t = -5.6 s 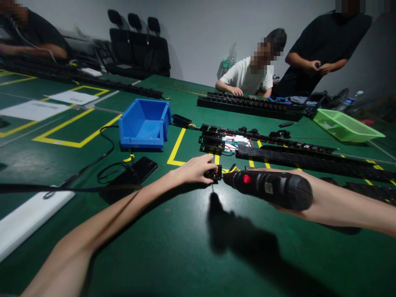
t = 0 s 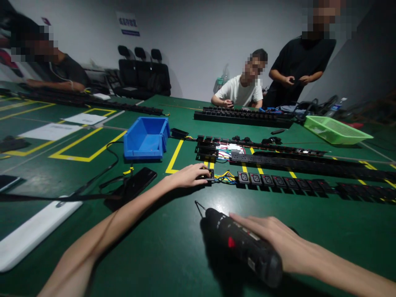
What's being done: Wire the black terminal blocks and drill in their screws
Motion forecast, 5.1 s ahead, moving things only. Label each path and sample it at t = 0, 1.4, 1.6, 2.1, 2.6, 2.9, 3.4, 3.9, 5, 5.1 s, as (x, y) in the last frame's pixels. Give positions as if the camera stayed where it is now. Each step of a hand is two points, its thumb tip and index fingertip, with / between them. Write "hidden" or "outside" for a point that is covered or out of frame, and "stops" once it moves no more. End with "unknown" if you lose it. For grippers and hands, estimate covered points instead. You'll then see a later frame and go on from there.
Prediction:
black cordless drill: (244, 246) (215, 239) stops
black terminal block with wires: (207, 176) (208, 171) (208, 166) (207, 164) (208, 165) (207, 164) (203, 163) stops
black socket strip with yellow and blue wires: (306, 186) (309, 184) (307, 178) (307, 176) stops
black socket strip with white breaker: (285, 153) (285, 153) (285, 153) (285, 153) (285, 153) (285, 153) (285, 153) (289, 152) (293, 149) (298, 148)
black terminal block: (206, 144) (206, 144) (206, 144) (206, 144) hidden hidden hidden (203, 146) (198, 137) (196, 138)
left hand: (207, 182)/(211, 178) (212, 177)/(219, 166) (213, 172)/(219, 161) (215, 169)/(219, 159) (218, 170)/(220, 150) (218, 169)/(220, 149) (213, 148)/(214, 143) (215, 149)/(214, 141) (208, 139)/(206, 137) (203, 142)/(203, 138)
right hand: (251, 256)/(229, 214) (265, 174)/(266, 174) (263, 169)/(263, 170) (263, 168)/(262, 168) (275, 160)/(274, 155) (273, 160)/(271, 155) (264, 154)/(265, 154) (263, 145)/(266, 152) (285, 127)/(280, 139) (291, 125)/(284, 137)

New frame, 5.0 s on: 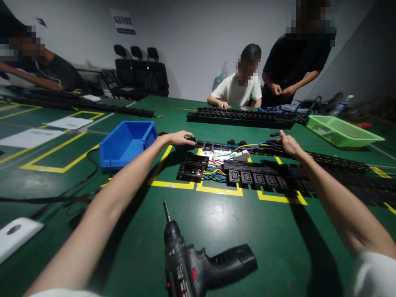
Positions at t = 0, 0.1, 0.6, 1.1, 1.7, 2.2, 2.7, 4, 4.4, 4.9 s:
black socket strip with white breaker: (294, 153) (300, 152) (330, 159) (331, 178) (325, 196) (324, 198) (318, 194) (312, 223) (310, 230) (303, 224)
black terminal block: (185, 144) (183, 144) (176, 153) (174, 154) stops
left hand: (195, 145)/(195, 142) (191, 148)/(192, 143) (182, 159)/(185, 149) (203, 152)/(212, 150) (238, 223)/(245, 204) (219, 192)/(238, 177) (204, 186)/(228, 176) (214, 210)/(221, 187) (208, 201)/(218, 188) (205, 200)/(214, 184)
right hand: (284, 130)/(278, 143) (291, 128)/(283, 142) (344, 127)/(312, 143) (346, 153)/(307, 162) (330, 173)/(296, 177) (326, 177)/(334, 172) (334, 180)/(330, 182) (355, 237)/(364, 237) (261, 212)/(259, 203) (252, 196)/(252, 194)

